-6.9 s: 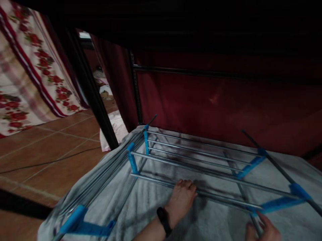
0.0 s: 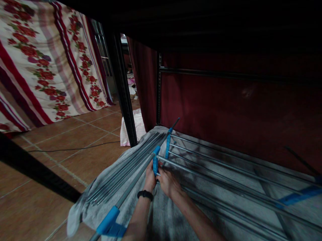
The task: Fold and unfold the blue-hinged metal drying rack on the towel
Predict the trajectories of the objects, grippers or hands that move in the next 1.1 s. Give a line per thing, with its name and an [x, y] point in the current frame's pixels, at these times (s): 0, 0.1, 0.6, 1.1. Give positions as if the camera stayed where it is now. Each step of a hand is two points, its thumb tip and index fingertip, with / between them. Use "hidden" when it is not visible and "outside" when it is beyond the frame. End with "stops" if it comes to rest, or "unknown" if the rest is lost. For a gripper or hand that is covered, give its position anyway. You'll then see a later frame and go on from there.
right hand: [158, 178]/[156, 172] [159, 178]/[156, 169] [175, 200]/[170, 190] [181, 196]/[176, 189]

